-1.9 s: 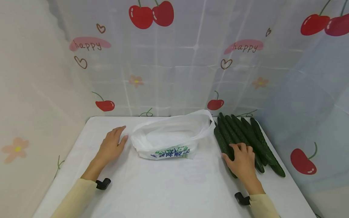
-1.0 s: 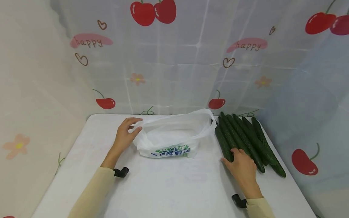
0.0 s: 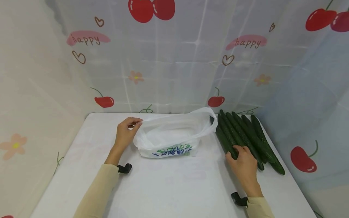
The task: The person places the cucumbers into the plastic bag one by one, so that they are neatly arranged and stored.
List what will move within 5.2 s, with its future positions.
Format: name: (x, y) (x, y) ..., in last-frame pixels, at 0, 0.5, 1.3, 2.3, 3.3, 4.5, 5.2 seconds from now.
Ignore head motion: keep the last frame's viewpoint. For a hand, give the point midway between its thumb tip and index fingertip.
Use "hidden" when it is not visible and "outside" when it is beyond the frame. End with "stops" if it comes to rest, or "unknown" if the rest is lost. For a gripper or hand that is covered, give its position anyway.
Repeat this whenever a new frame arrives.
long dark green cucumber: (225, 139) (228, 139) (235, 137) (242, 128) (228, 122) (196, 129) (185, 129)
right hand: (233, 150) (236, 147) (244, 145) (257, 139) (248, 134) (217, 133) (203, 130)

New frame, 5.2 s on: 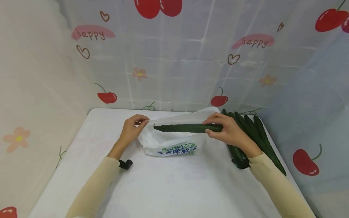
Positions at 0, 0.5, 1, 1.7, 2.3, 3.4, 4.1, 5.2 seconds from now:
long dark green cucumber: (189, 128) (181, 127) (178, 127) (177, 130) (177, 129) (176, 128) (178, 129) (179, 129)
right hand: (207, 129) (197, 126) (195, 122) (197, 124) (198, 125) (199, 125) (202, 128) (238, 147)

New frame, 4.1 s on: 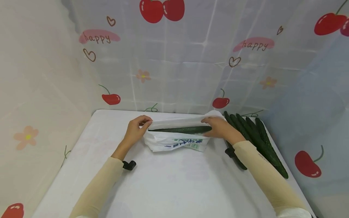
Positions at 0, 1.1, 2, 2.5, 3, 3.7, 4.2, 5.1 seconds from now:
long dark green cucumber: (232, 150) (232, 150) (231, 141) (232, 142) (233, 141) (239, 138) (242, 138) (245, 128)
right hand: (204, 129) (240, 148) (235, 149) (235, 148) (238, 147) (245, 145) (250, 143) (257, 139)

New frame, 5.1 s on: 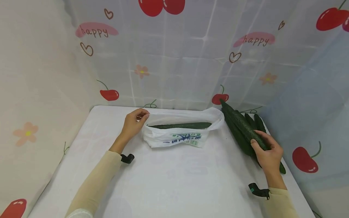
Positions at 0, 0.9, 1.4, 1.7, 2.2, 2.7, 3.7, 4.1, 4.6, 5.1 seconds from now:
long dark green cucumber: (244, 125) (222, 130) (207, 132) (199, 129) (187, 125) (176, 124) (173, 121) stops
right hand: (256, 136) (238, 138) (224, 136) (215, 133) (201, 126) (189, 123) (190, 120) (192, 119) (201, 121) (212, 126)

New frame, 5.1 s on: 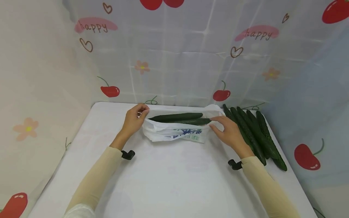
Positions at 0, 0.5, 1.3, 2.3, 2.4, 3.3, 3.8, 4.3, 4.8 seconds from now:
long dark green cucumber: (236, 124) (236, 124) (235, 126) (234, 128) (234, 127) (239, 121) (232, 121) (217, 123) (201, 119)
right hand: (213, 123) (242, 127) (240, 133) (239, 134) (240, 133) (252, 132) (247, 133) (236, 134) (223, 129)

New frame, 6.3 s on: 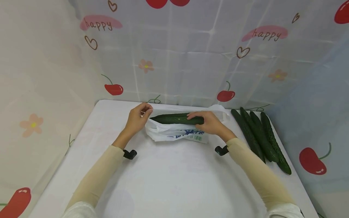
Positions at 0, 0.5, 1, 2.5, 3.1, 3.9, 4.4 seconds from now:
right hand: (193, 122) (187, 122) (191, 119) (241, 126) (257, 138) (267, 143) (269, 142)

